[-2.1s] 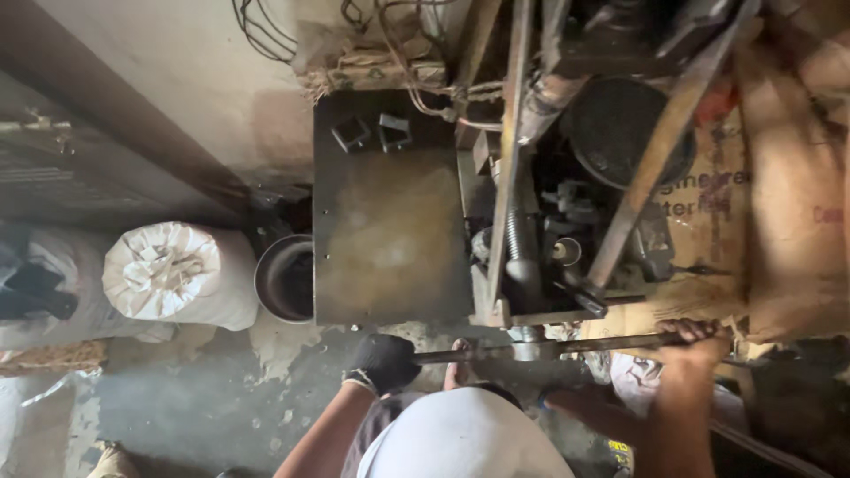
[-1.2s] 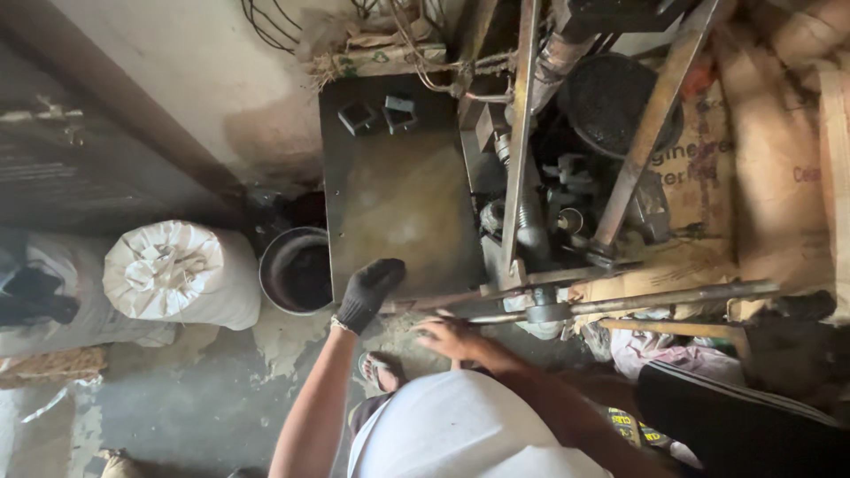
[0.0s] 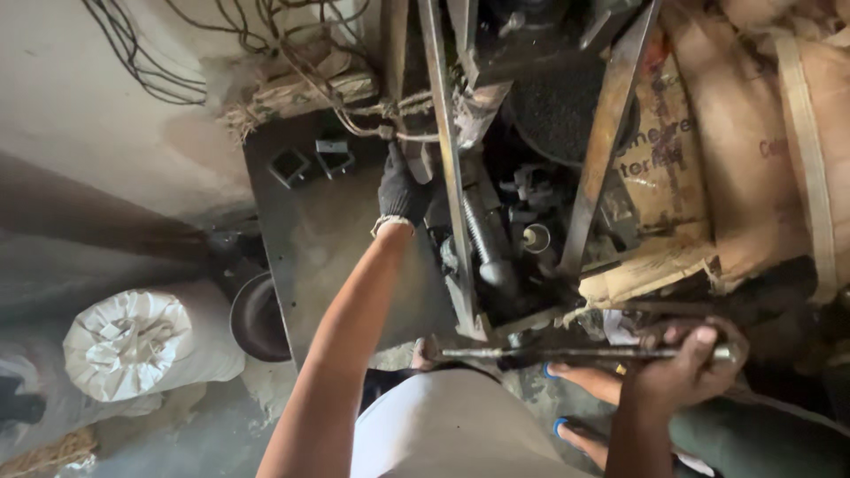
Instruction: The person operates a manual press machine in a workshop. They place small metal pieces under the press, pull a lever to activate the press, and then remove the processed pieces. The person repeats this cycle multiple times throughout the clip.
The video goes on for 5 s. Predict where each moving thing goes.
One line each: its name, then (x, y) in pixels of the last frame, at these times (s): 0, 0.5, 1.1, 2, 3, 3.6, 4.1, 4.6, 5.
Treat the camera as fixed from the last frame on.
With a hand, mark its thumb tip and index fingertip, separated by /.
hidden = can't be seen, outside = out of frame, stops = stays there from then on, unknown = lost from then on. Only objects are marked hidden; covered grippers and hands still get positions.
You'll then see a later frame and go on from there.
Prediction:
steel mold half with core: hidden (423, 166) (315, 255) (314, 265) (325, 239) (317, 247) (312, 249) (347, 290) (366, 293)
flat steel mold half: hidden hidden hidden (372, 292) hidden (338, 250) (331, 257) (366, 290) (367, 288)
left hand: (436, 171)/(392, 139) (441, 148)/(416, 137) (333, 267)/(295, 234) (298, 263)/(284, 250) (447, 168)/(444, 151) (349, 258)/(330, 225) (341, 274)/(302, 222) (375, 310)/(372, 251) (391, 295)/(395, 252)
right hand: (701, 324)/(702, 327) (669, 352)/(697, 351) (460, 361)/(463, 339) (353, 318)/(388, 257) (489, 278)/(498, 269) (488, 282)/(495, 275) (487, 286)/(497, 284) stops

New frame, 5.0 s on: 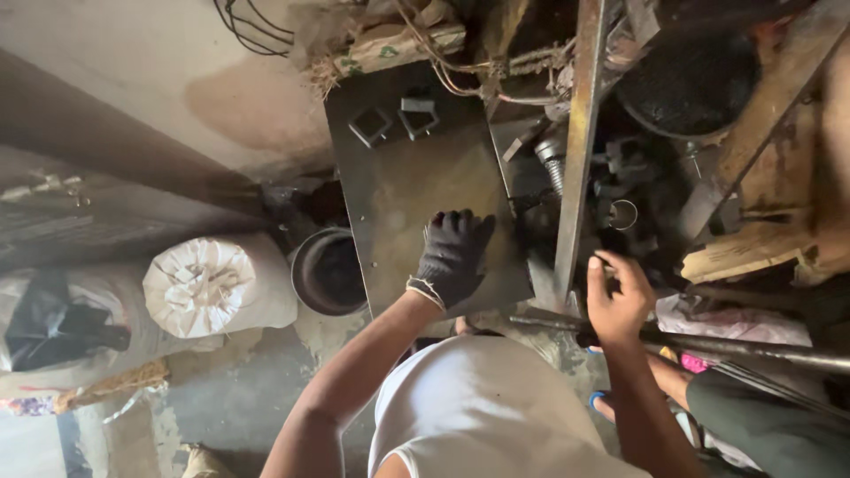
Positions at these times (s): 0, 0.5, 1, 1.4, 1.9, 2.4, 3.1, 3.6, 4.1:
steel mold half with core: (458, 259) (395, 253) (399, 264) (407, 263) (386, 249) stops
flat steel mold half: (459, 253) (447, 250) hidden hidden hidden hidden hidden hidden (442, 208)
black square plastic frame: (369, 125) (369, 125) (369, 125) (369, 125) (369, 125) (363, 131) (285, 251) hidden hidden
black square plastic frame: (418, 117) (418, 117) (418, 117) (418, 117) (418, 117) (410, 122) (325, 230) hidden hidden
black square plastic frame: hidden hidden (438, 257) (465, 254) (439, 256) (359, 160) (298, 274) hidden hidden
left hand: (481, 262)/(490, 220) (407, 288)/(389, 216) (424, 289)/(421, 227) (429, 295)/(416, 226) (417, 276)/(413, 252) (360, 156)/(359, 140) (286, 257)/(292, 263) (277, 291)/(265, 282) (448, 201)/(443, 176)
right hand: (591, 265)/(598, 258) (461, 254)/(458, 251) (435, 242)/(429, 249) (498, 252)/(482, 252) (474, 245)/(456, 243) (426, 150)/(405, 115) (334, 244)/(332, 231) (360, 263)/(343, 242) (559, 303)/(554, 291)

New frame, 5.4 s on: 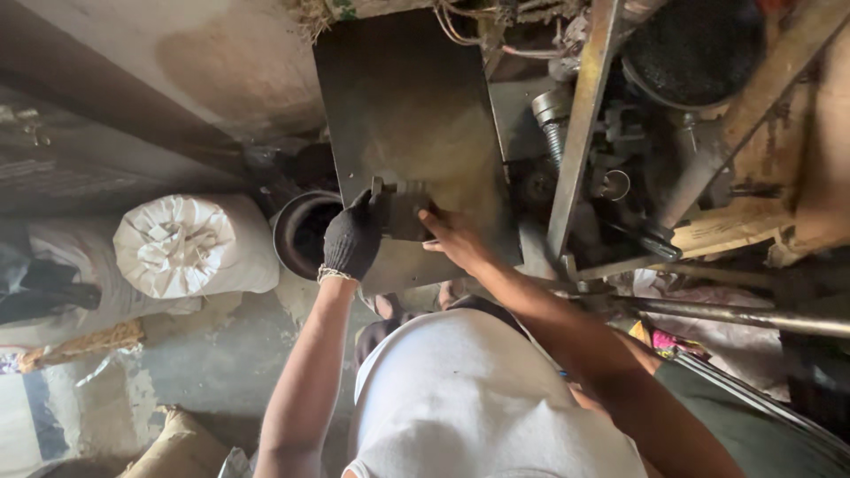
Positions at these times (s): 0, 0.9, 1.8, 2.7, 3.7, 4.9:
long steel vise handle bar: (631, 304) (631, 304) (631, 304) (631, 304) (631, 304) (543, 285)
steel mold half with core: (388, 210) (423, 207) (423, 207) (489, 108) (513, 100) hidden
flat steel mold half: (417, 214) (438, 203) (438, 203) (508, 102) (523, 95) hidden
left hand: (376, 205)/(380, 182) (339, 261)/(328, 237) (402, 238)/(383, 197) (506, 124)/(468, 90) (516, 92)/(517, 85) (393, 252)/(391, 235)
right hand: (426, 214)/(423, 211) (488, 105)/(500, 95) (498, 196)/(496, 186) (581, 223)/(593, 212) (589, 214)/(598, 201) (523, 313)/(508, 298)

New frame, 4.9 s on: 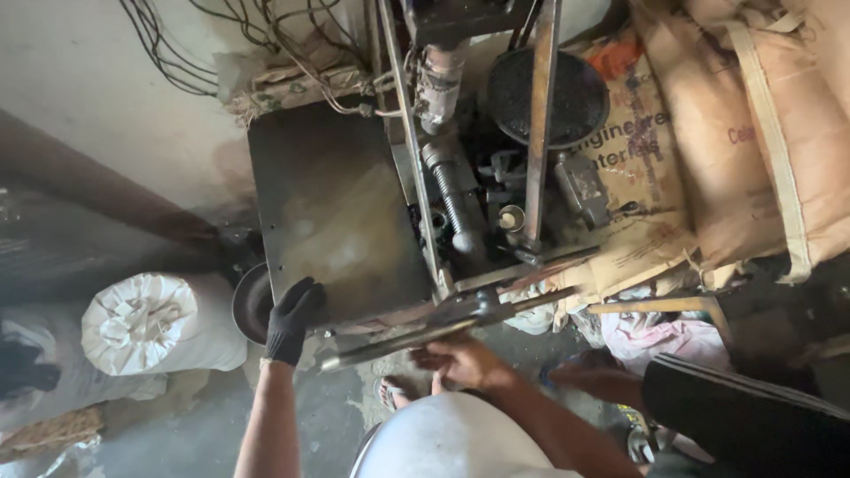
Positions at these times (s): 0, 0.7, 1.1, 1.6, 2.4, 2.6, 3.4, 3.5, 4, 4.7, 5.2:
long steel vise handle bar: (471, 319) (507, 311) (494, 308) (467, 298) (473, 315) (470, 314) (484, 320) (485, 320) stops
left hand: (311, 294)/(313, 280) (420, 359)/(410, 340) (412, 357)/(398, 356) (367, 354)/(351, 342) (399, 351)/(384, 347) (407, 353)/(385, 348) (415, 355)/(393, 357) (414, 353)/(393, 356) (420, 353)/(399, 360) stops
right hand: (443, 343)/(432, 332) (689, 234)/(693, 236) (669, 229)/(669, 229) (618, 233)/(609, 234) (595, 180)/(598, 167) (584, 183)/(582, 169) (579, 161)/(579, 156) (580, 160)/(579, 156) (583, 159)/(582, 152) stops

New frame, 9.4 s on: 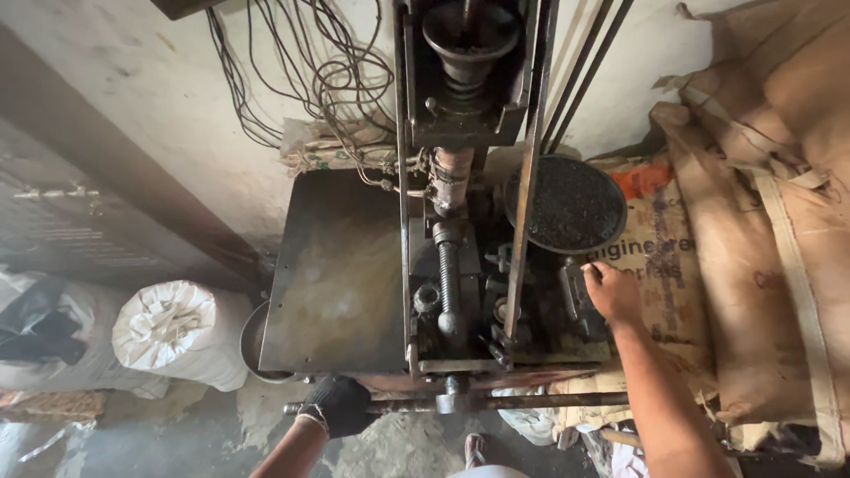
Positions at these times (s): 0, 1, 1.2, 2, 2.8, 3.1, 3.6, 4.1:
handful of black plastic granules: hidden hidden hidden hidden hidden hidden (567, 173) (566, 197)
left hand: (376, 414)/(356, 413) (368, 411)/(356, 409) (368, 405)/(356, 401) (376, 394)/(362, 389) (387, 401)/(370, 402) (377, 403)/(367, 401) (382, 399)/(366, 401) (382, 397)/(366, 399)
right hand: (588, 266)/(585, 264) (600, 271)/(597, 269) (600, 303)/(606, 303) (617, 318)/(620, 318) (628, 330)/(618, 327) (599, 295)/(606, 296) (540, 178)/(556, 162) (548, 201)/(556, 204)

